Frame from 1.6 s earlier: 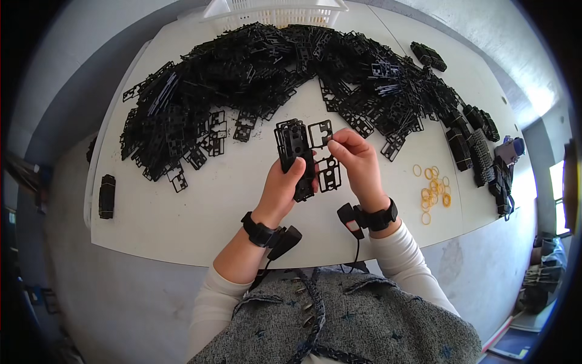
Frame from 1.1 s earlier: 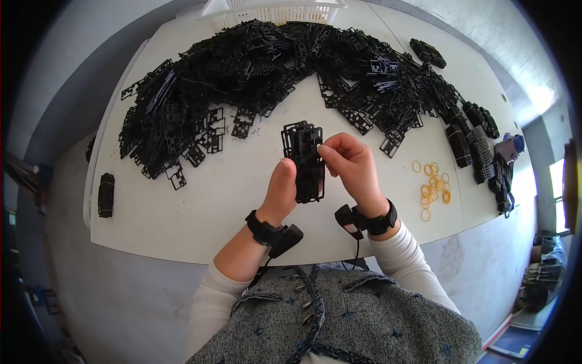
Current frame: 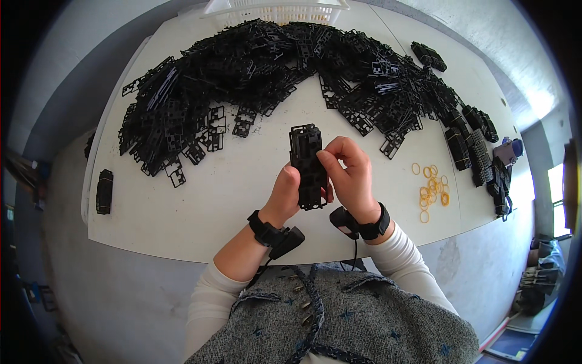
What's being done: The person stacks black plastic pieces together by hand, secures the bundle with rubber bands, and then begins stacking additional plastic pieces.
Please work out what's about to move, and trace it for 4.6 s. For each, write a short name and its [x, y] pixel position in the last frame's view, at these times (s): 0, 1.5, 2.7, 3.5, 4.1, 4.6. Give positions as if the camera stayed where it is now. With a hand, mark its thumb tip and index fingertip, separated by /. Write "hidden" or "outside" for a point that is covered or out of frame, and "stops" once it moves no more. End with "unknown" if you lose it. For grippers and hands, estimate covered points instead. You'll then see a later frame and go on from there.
stack of black plastic frames: [308, 167] [319, 171] [230, 145] [249, 143] [272, 145] [276, 145]
black plastic frame piece: [216, 130] [216, 130] [216, 130] [290, 154] [314, 134] [310, 157]
left hand: [286, 170]/[325, 163] [300, 160]/[333, 168] [212, 148]/[253, 131] [239, 139]/[268, 137] [280, 144]/[287, 143] [290, 147]/[287, 144]
right hand: [320, 156]/[327, 161] [319, 152]/[312, 145] [243, 139]/[240, 135] [295, 161]/[289, 149] [351, 131]/[338, 135] [336, 142]/[330, 139]

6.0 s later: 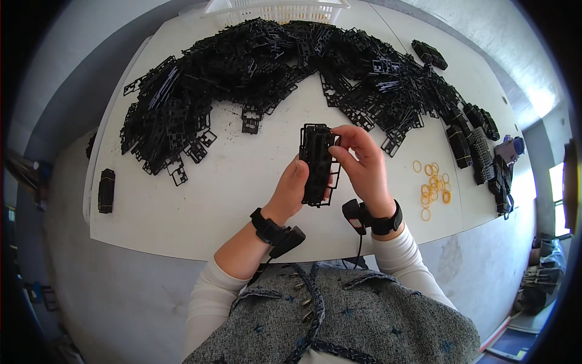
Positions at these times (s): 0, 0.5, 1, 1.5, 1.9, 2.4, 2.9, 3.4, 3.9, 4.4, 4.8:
stack of black plastic frames: [316, 165] [316, 165] [319, 168] [317, 172] [281, 155] [250, 144] [259, 142] [272, 146] [307, 163] [314, 167] [314, 167]
black plastic frame piece: [252, 118] [252, 118] [252, 118] [252, 118] [252, 118] [272, 102] [298, 82] [327, 140] [323, 170] [318, 167] [316, 168]
left hand: [296, 160]/[325, 158] [298, 164]/[326, 157] [310, 163]/[329, 162] [321, 167]/[332, 168] [291, 159]/[303, 150] [248, 142]/[269, 127] [261, 138]/[274, 128] [273, 136]/[285, 135] [304, 158]/[321, 154] [293, 156]/[328, 160] [306, 159]/[325, 157]
right hand: [332, 151]/[333, 132] [329, 148]/[332, 133] [331, 143]/[336, 121] [327, 146]/[317, 130] [316, 98]/[308, 87] [253, 127]/[251, 124] [332, 89]/[322, 88] [362, 115]/[349, 118] [337, 131]/[334, 145] [330, 132]/[328, 142] [330, 130]/[335, 137]

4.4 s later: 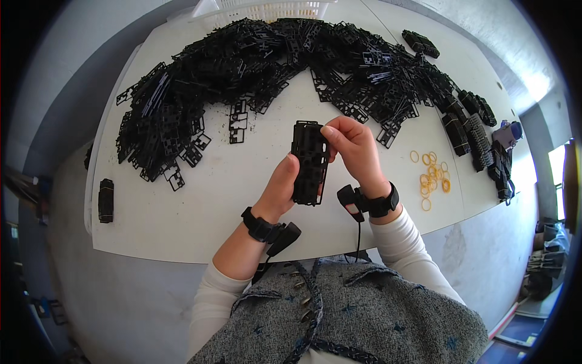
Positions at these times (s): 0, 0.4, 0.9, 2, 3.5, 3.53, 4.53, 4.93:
stack of black plastic frames: [309, 163] [309, 164] [308, 163] [304, 163] [294, 160] [296, 160] [303, 153] [302, 149]
left hand: [286, 154]/[323, 156] [300, 155]/[320, 153] [288, 155]/[321, 156] [302, 155]/[315, 149] [279, 149]/[305, 148] [281, 150]/[307, 149] [313, 170]/[304, 145] [314, 169]/[301, 141]
right hand: [323, 127]/[322, 137] [323, 125]/[328, 131] [324, 126]/[324, 129] [321, 129]/[322, 133] [306, 145]/[304, 134] [306, 144]/[303, 133] [301, 161]/[298, 124] [301, 160]/[297, 129]

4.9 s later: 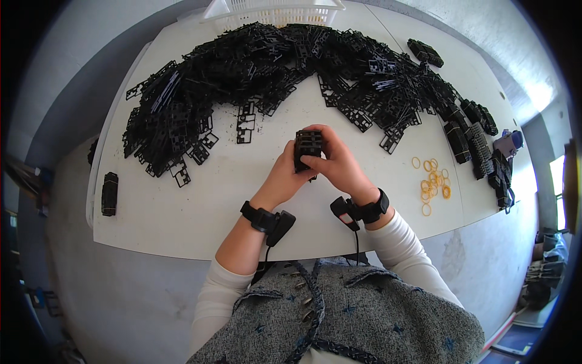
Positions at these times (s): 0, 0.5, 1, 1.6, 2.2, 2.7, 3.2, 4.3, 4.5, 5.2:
stack of black plastic frames: [308, 151] [294, 156] [240, 145] [228, 149] [270, 143] [287, 151] [289, 152] [284, 151] [287, 152] [298, 157]
black plastic frame piece: hidden hidden hidden hidden [300, 126] [311, 145] [322, 141] [333, 154] [328, 158] [309, 160]
left hand: [319, 171]/[307, 144] [304, 164]/[315, 146] [237, 148]/[253, 125] [219, 145]/[232, 124] [272, 142]/[279, 128] [297, 154]/[305, 142] [299, 152]/[305, 145] [295, 150]/[300, 146] [293, 154]/[304, 146] [305, 170]/[313, 151]
right hand: [307, 161]/[304, 132] [295, 138]/[280, 126] [234, 96]/[224, 98] [233, 73]/[231, 80] [335, 134]/[321, 134] [319, 145]/[321, 146] [333, 137]/[331, 139] [338, 145]/[336, 148] [336, 145]/[334, 150] [320, 152]/[318, 155]

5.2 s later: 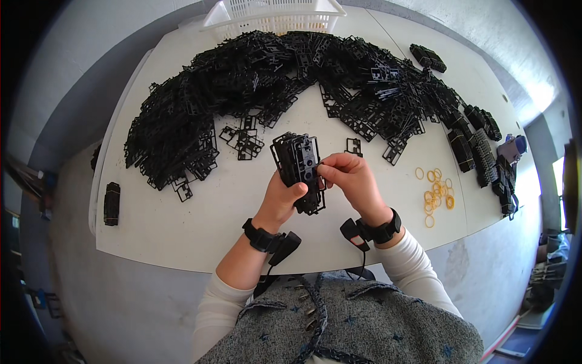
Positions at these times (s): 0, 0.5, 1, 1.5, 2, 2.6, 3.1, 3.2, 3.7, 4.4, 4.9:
stack of black plastic frames: [298, 173] [301, 174] [302, 176] [300, 176] [311, 182] [318, 179] [315, 181] [313, 179] [301, 173] stops
black plastic frame piece: [354, 153] [354, 153] [354, 153] [354, 153] [354, 153] [354, 153] [354, 153] [354, 153] [355, 157] [346, 143] [305, 174]
left hand: [305, 188]/[315, 166] [307, 188]/[317, 169] [307, 186]/[316, 165] [295, 176]/[317, 170] [306, 179]/[327, 176] [328, 186]/[323, 171] [314, 171]/[322, 169] [312, 168]/[318, 166] [300, 159]/[308, 160] stops
right hand: [321, 167]/[319, 170] [320, 170]/[325, 171] [318, 169]/[324, 173] [316, 169]/[322, 172] [315, 178]/[307, 164] [321, 167]/[312, 153] [319, 166]/[309, 155] [327, 158]/[318, 147] [351, 162]/[366, 162] [353, 143]/[354, 148] [317, 167]/[318, 174]

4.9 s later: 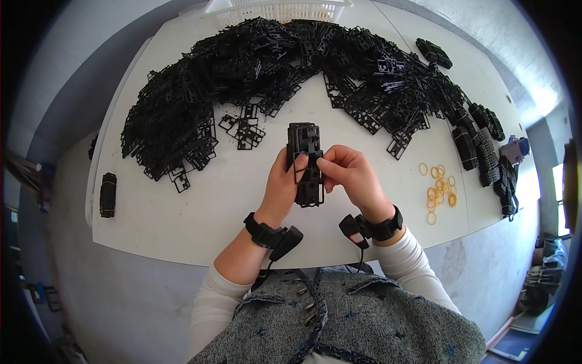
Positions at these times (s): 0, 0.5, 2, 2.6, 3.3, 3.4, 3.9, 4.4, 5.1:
left hand: [303, 151]/[308, 150] [289, 149]/[313, 156] [303, 158]/[307, 153] [302, 166]/[310, 150] [299, 166]/[311, 151] [299, 163]/[310, 151] [316, 171]/[303, 147] [301, 186]/[295, 160] [301, 187]/[295, 163]
right hand: [321, 160]/[322, 167] [322, 158]/[325, 167] [315, 161]/[319, 166] [317, 174]/[307, 144] [311, 176]/[307, 147] [311, 174]/[308, 144] [315, 168]/[310, 140] [332, 179]/[322, 141] [330, 155]/[327, 153]

